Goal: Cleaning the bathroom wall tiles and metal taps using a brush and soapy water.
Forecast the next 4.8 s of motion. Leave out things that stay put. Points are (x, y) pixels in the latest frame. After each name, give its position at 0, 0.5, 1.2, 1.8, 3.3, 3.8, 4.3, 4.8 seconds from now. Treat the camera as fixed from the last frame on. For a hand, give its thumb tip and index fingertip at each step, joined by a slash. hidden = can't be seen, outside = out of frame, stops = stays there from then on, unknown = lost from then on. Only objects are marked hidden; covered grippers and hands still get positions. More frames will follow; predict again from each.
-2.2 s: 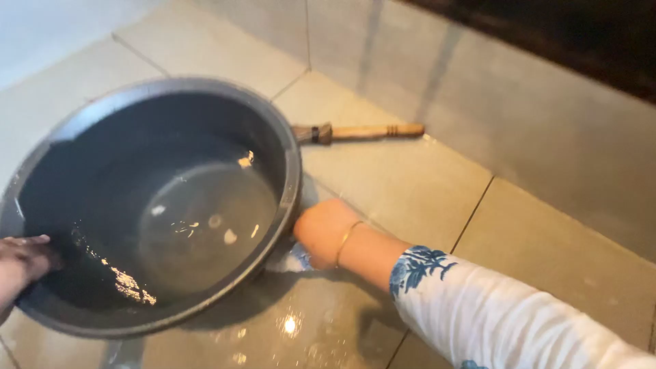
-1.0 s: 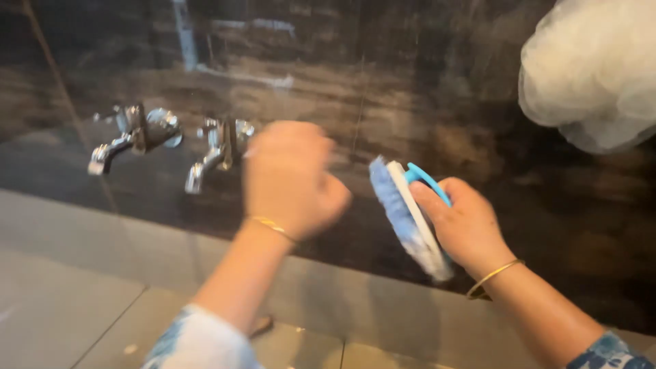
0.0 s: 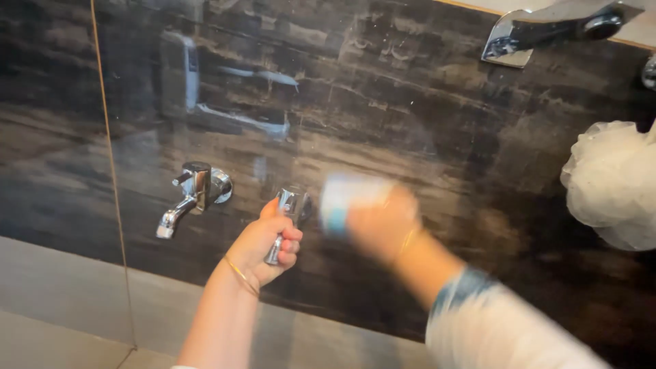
blue and white scrub brush: (354, 202) (435, 281) (424, 151) (384, 66) (321, 166) (362, 282) (391, 272) (348, 220)
left hand: (296, 233)/(290, 200) (223, 70)/(238, 82) (234, 230)/(248, 230) (294, 230)/(292, 203) (294, 234)/(290, 197) (301, 225)/(297, 203) (298, 223)/(298, 209) (297, 227)/(298, 210)
right hand: (368, 222)/(370, 223) (425, 278)/(437, 265) (415, 185)/(436, 140) (368, 76)/(405, 68) (318, 186)/(330, 180) (360, 296)/(363, 295) (395, 287)/(399, 289) (362, 217)/(361, 202)

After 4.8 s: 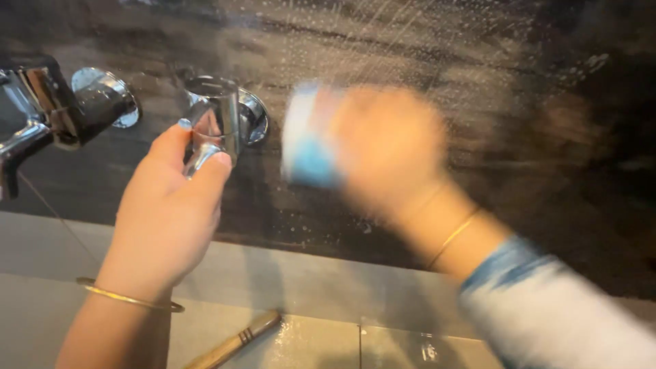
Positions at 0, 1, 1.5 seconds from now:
blue and white scrub brush: (316, 136) outside outside
left hand: (222, 158)/(226, 128) (210, 159)/(208, 132) (210, 160)/(206, 140)
right hand: (338, 131)/(335, 105) outside outside

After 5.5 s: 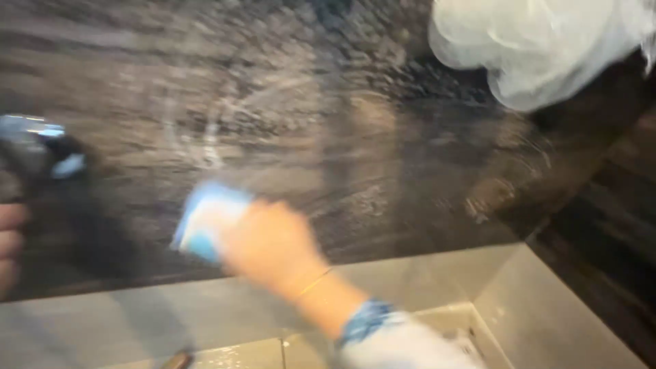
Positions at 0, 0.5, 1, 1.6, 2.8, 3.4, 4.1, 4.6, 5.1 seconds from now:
blue and white scrub brush: (215, 222) (150, 103) outside outside outside outside outside outside outside
right hand: (231, 245)/(244, 226) (223, 141)/(236, 103) (54, 171)/(95, 148) (83, 158)/(98, 164) outside/(12, 189) (11, 187)/(46, 181) (13, 352)/(53, 270) (3, 272)/(26, 192) (106, 286)/(122, 236)

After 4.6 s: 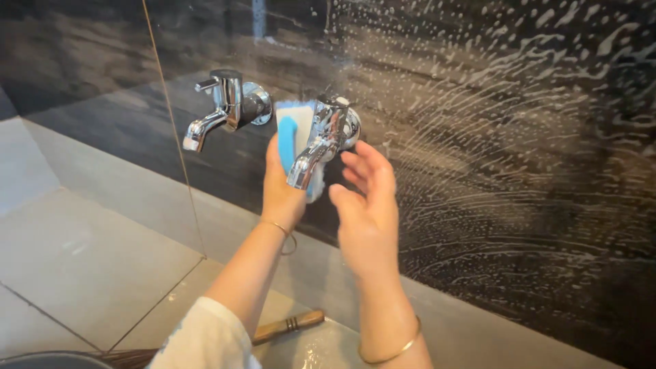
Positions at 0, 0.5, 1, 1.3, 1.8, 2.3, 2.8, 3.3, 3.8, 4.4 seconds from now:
blue and white scrub brush: (297, 144) (278, 156) (271, 177) (310, 218) (333, 105) (311, 112) (368, 123) (372, 189) (386, 189) (267, 365)
left hand: (309, 154)/(285, 123) (288, 135)/(290, 120) (285, 166)/(293, 159) (319, 240)/(319, 221) (336, 153)/(330, 133) (330, 146)/(325, 149) (321, 133)/(319, 135) (335, 138)/(321, 141) (325, 136)/(322, 137) (309, 136)/(314, 152)
right hand: (341, 193)/(364, 152) (371, 228)/(384, 201) (351, 227)/(358, 205) (304, 233)/(328, 219) (356, 98)/(373, 91) (322, 83)/(350, 78) (375, 91)/(386, 106) (387, 177)/(379, 161) (418, 199)/(404, 176) (330, 88)/(316, 98)

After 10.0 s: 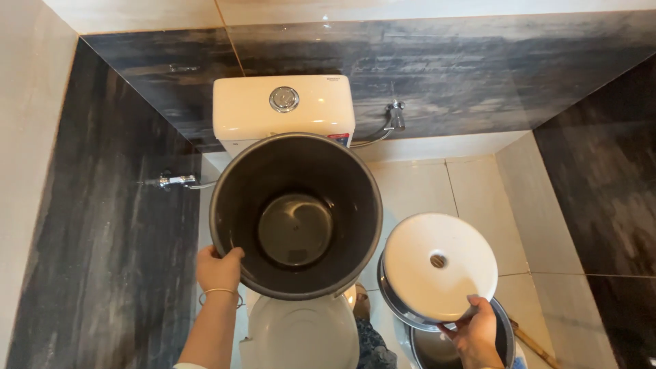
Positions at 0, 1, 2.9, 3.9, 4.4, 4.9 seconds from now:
grey plastic basin: (451, 343) (451, 343) (452, 323) (568, 360) (578, 358) (578, 358)
dark grey bucket: (296, 215) (369, 240) hidden hidden hidden hidden
round white-topped plastic stool: (439, 266) outside hidden hidden hidden hidden
left hand: (238, 251)/(223, 248) (468, 344)/(474, 304) unknown
right hand: (471, 297)/(463, 295) outside (473, 367)/outside outside outside outside

